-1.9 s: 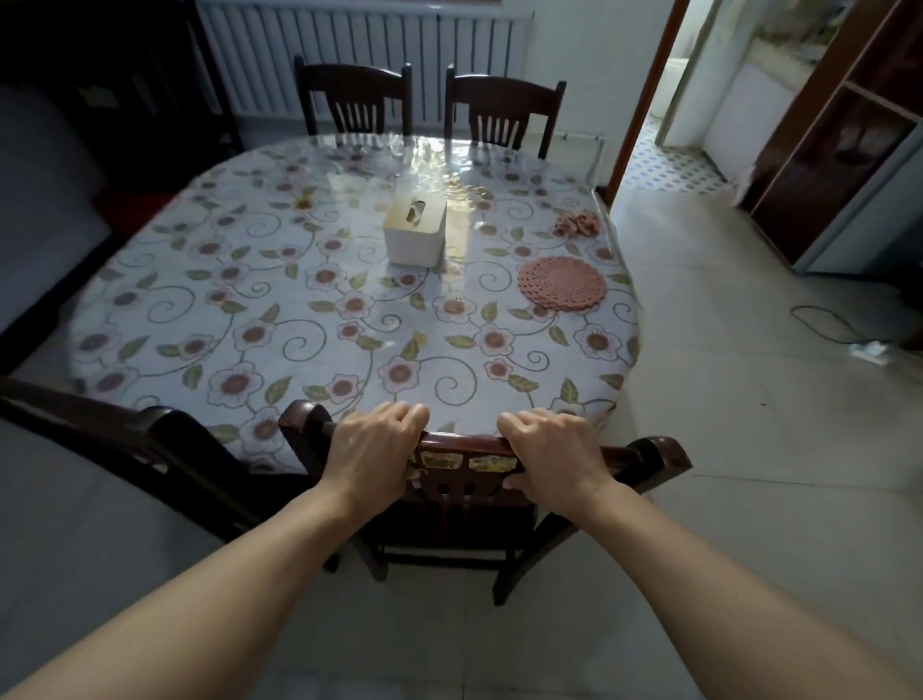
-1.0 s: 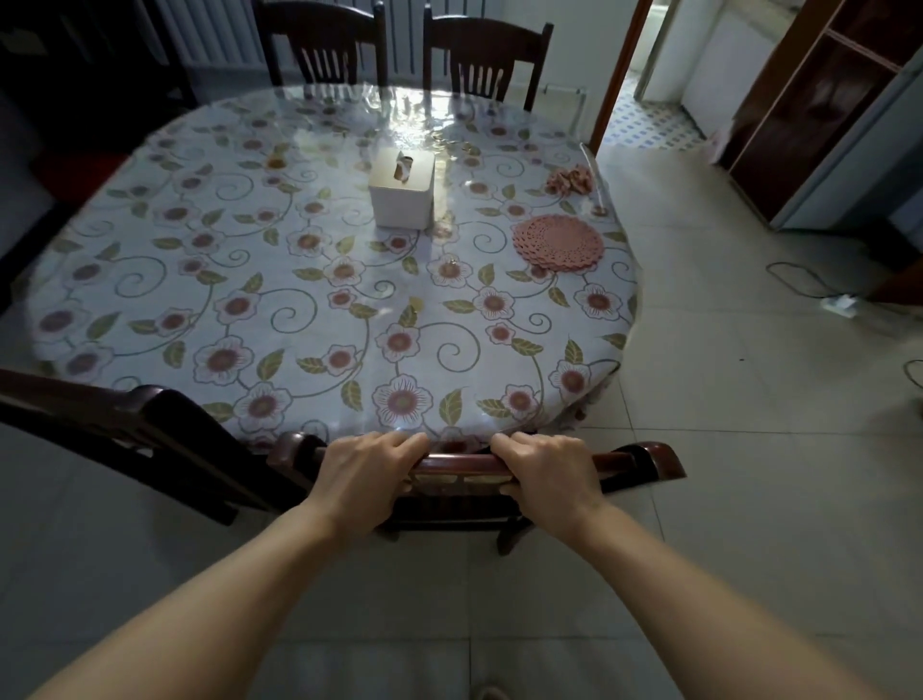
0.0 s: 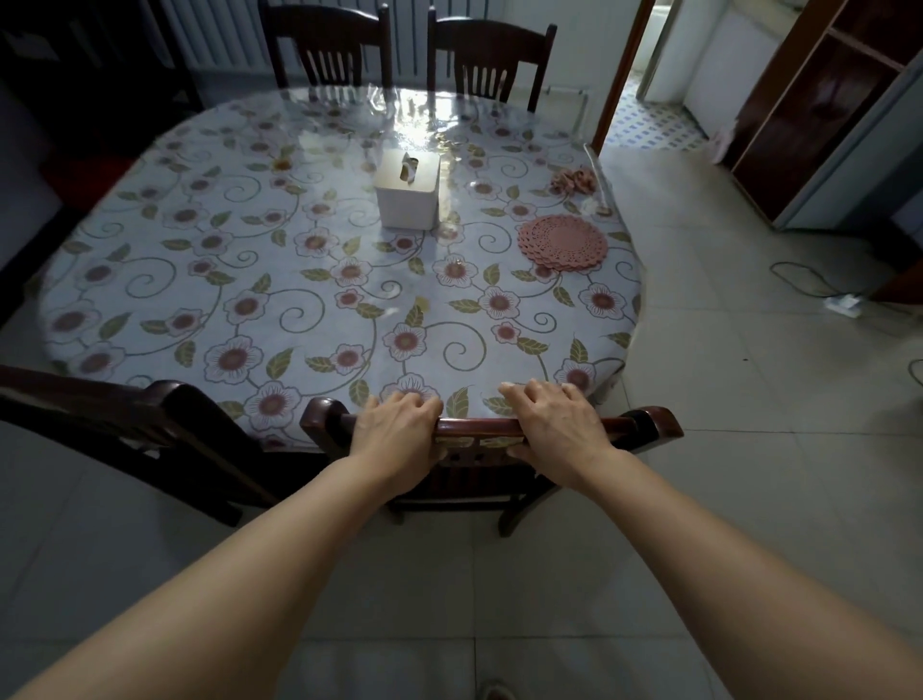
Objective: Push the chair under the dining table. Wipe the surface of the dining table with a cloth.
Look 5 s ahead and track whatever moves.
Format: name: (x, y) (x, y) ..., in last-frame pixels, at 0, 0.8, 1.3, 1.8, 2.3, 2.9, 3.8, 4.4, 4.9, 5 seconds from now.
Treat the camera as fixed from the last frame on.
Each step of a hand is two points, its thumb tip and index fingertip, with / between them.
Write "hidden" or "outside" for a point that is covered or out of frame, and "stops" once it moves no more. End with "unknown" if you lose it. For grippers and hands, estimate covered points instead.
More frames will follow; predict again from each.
pink and white striped cloth: (573, 183) (573, 183) (573, 183) (573, 183) (573, 183) (573, 178) (551, 122) (511, 138) (467, 148) (462, 156)
left hand: (448, 437)/(439, 404) (565, 399)/(546, 323) (749, 307)/(717, 243) (711, 193)/(681, 156) (650, 140)/(618, 119) (592, 148)/(559, 134) (563, 89)/(569, 92) (501, 98)/(507, 113) (463, 137)/(443, 141) (459, 145)/(440, 145)
right hand: (506, 441)/(502, 378) (609, 417)/(627, 327) (795, 331)/(798, 251) (755, 197)/(750, 139) (677, 140)/(658, 110) (609, 175)/(581, 161) (574, 83)/(575, 86) (520, 94)/(531, 86) (462, 101)/(447, 109) (457, 119)/(443, 121)

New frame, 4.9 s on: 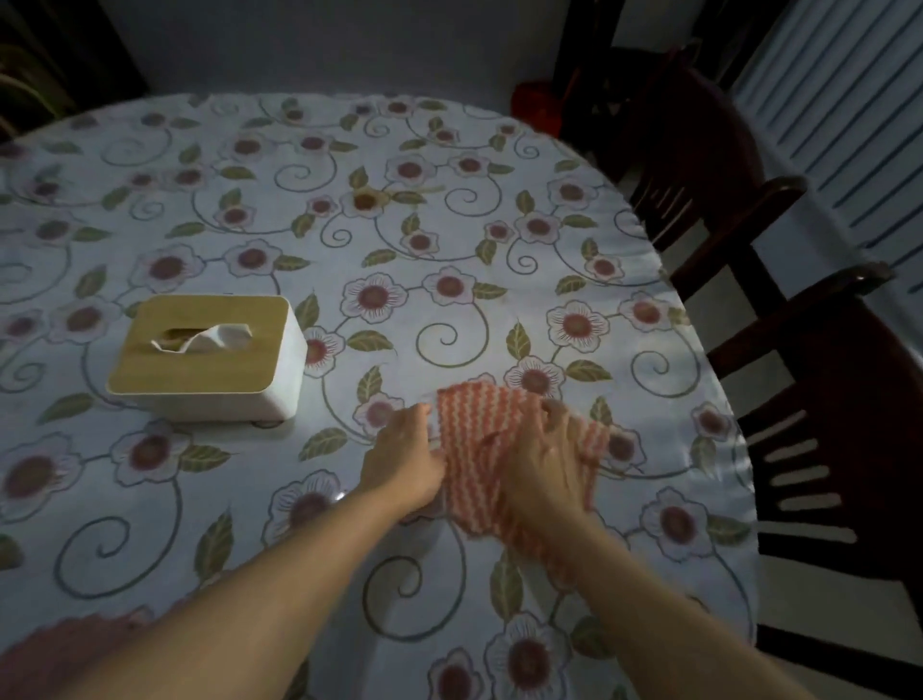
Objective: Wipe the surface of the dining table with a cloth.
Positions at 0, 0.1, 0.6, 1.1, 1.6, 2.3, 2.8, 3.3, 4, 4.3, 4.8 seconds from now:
pink and white striped cloth: (512, 462) (519, 457) (546, 369) (630, 402) (681, 502) (583, 655) (482, 500) (450, 374) (533, 329) (503, 320) (618, 398)
left hand: (439, 439)/(428, 398) (431, 437)/(426, 398) (427, 401)/(424, 375) (484, 433)/(481, 395) (488, 509)/(493, 465) (343, 646)/(349, 585) (313, 546)/(317, 515) (363, 432)/(360, 406) (411, 395)/(406, 361) (441, 336)/(432, 306) (455, 401)/(451, 373)
right hand: (526, 414)/(531, 388) (513, 416)/(529, 391) (502, 349)/(521, 316) (602, 385)/(611, 348) (658, 492)/(679, 450) (519, 663)/(557, 591) (436, 502)/(460, 443) (394, 360)/(399, 325) (485, 319)/(489, 282) (466, 306)/(473, 269) (592, 378)/(603, 351)

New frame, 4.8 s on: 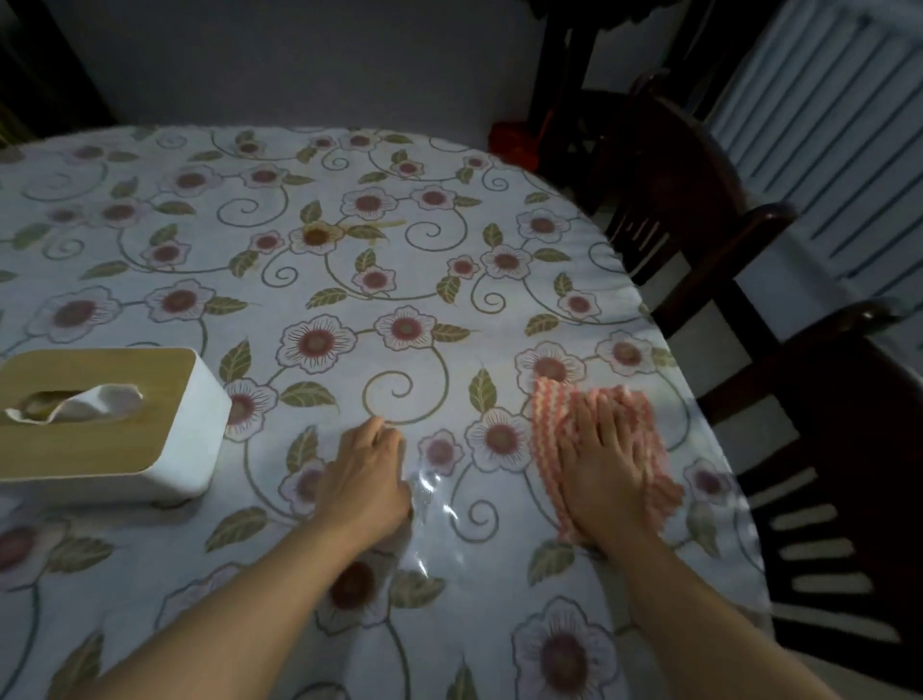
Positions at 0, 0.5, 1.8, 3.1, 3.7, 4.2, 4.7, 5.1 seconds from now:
pink and white striped cloth: (603, 455) (623, 647) (787, 246) (488, 286) (445, 306) (536, 284) (506, 202) (448, 156)
left hand: (405, 470)/(403, 434) (495, 573)/(479, 506) (615, 330)/(552, 305) (482, 348)/(437, 344) (500, 382)/(458, 390) (545, 328)/(515, 344) (522, 264)/(489, 271) (489, 220)/(468, 236)
right hand: (569, 436)/(582, 402) (614, 654)/(592, 621) (777, 204)/(736, 219) (501, 309)/(462, 317) (470, 332)/(427, 336) (579, 301)/(544, 311) (521, 202)/(494, 215) (480, 182)/(442, 177)

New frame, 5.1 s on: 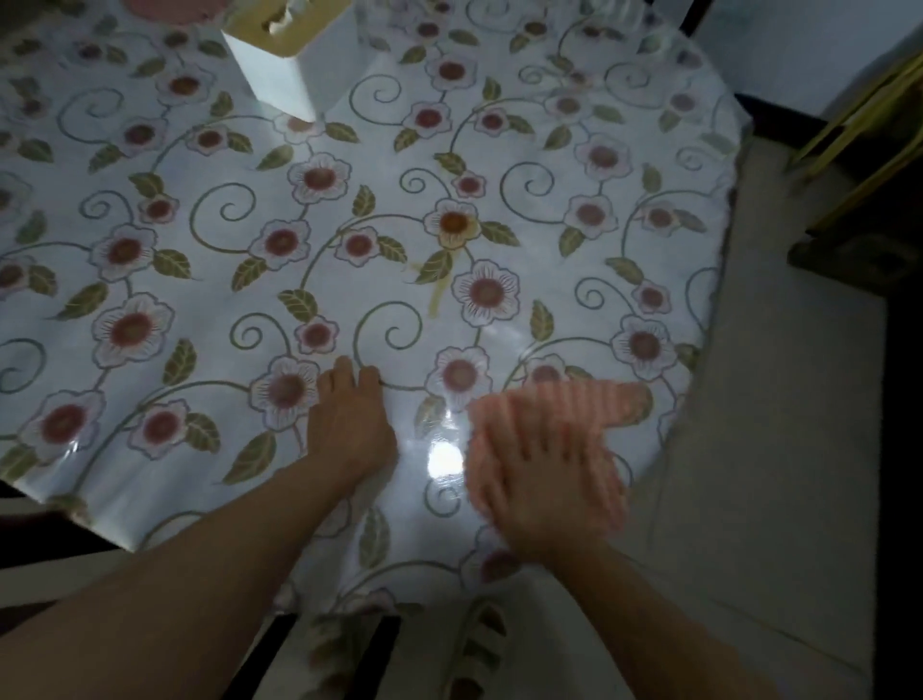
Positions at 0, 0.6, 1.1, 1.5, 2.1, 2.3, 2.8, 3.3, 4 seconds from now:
pink and white striped cloth: (551, 447) (604, 321) (480, 213) (463, 271) (451, 349) (470, 253) (490, 427) (557, 434) (641, 301)
left hand: (379, 422)/(369, 374) (376, 315)/(358, 285) (378, 280)/(362, 263) (369, 269)/(356, 255) (359, 323)/(345, 321) (355, 378)/(338, 349) (371, 449)/(340, 406) (458, 424)/(430, 381) (553, 310)/(509, 303)
right hand: (477, 474)/(500, 407) (553, 306)/(551, 275) (447, 189)/(443, 167) (424, 314)/(391, 286) (432, 412)/(383, 389) (438, 272)/(422, 236) (475, 458)/(431, 425) (543, 495)/(500, 454) (621, 348)/(580, 315)

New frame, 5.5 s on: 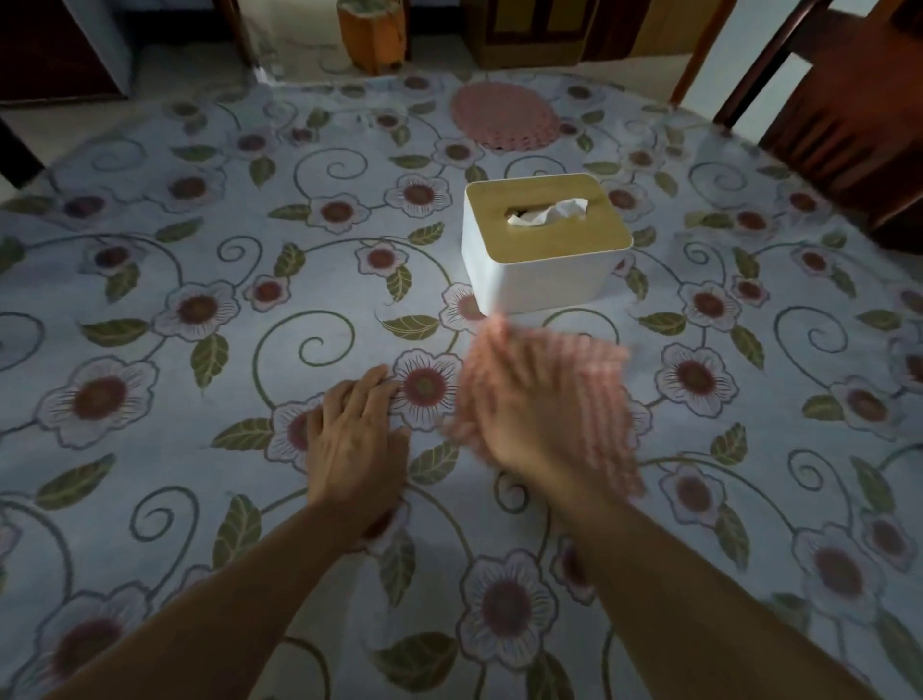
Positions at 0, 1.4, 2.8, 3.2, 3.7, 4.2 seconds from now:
pink and white striped cloth: (551, 404) outside outside (852, 367) (752, 284) (757, 260)
left hand: (403, 421)/(392, 376) outside/(838, 638) (803, 395)/(767, 360) (780, 328)/(725, 304) (716, 294)/(677, 282) (670, 316)/(650, 282)
right hand: (471, 375)/(500, 321) outside outside (815, 376)/(783, 332) (701, 284)/(696, 238) (724, 242)/(741, 201)

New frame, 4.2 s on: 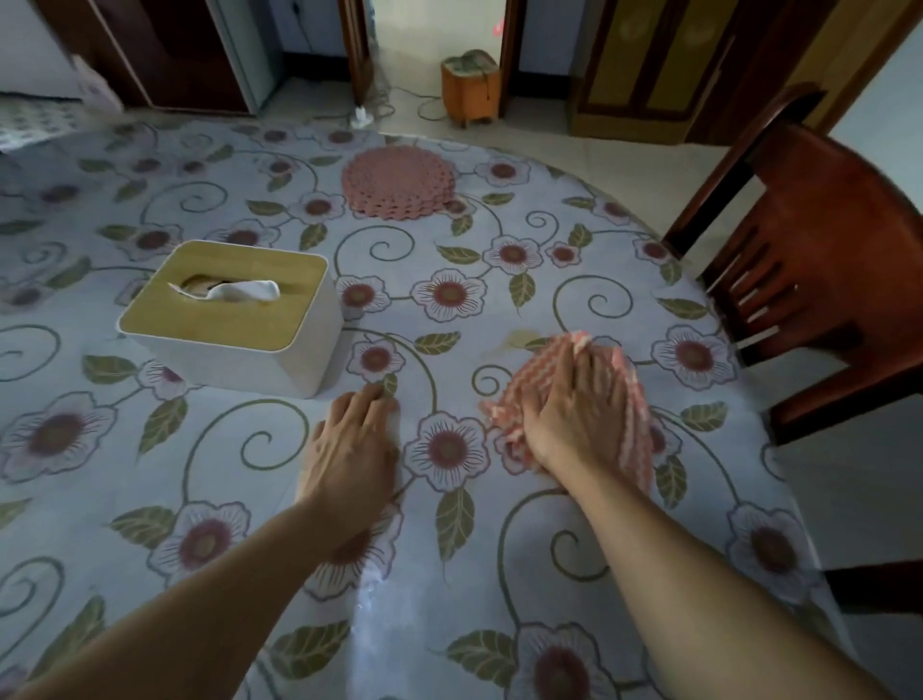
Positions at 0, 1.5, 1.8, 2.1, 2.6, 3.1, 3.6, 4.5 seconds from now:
pink and white striped cloth: (574, 411) (587, 504) (753, 605) outside outside hidden outside (799, 172)
left hand: (387, 446)/(391, 397) (449, 473)/(449, 426) (497, 605)/(505, 526) outside outside outside outside/(805, 510) (694, 365)/(618, 346)
right hand: (530, 376)/(578, 332) (519, 520)/(516, 464) (701, 584)/(714, 528) outside outside unknown

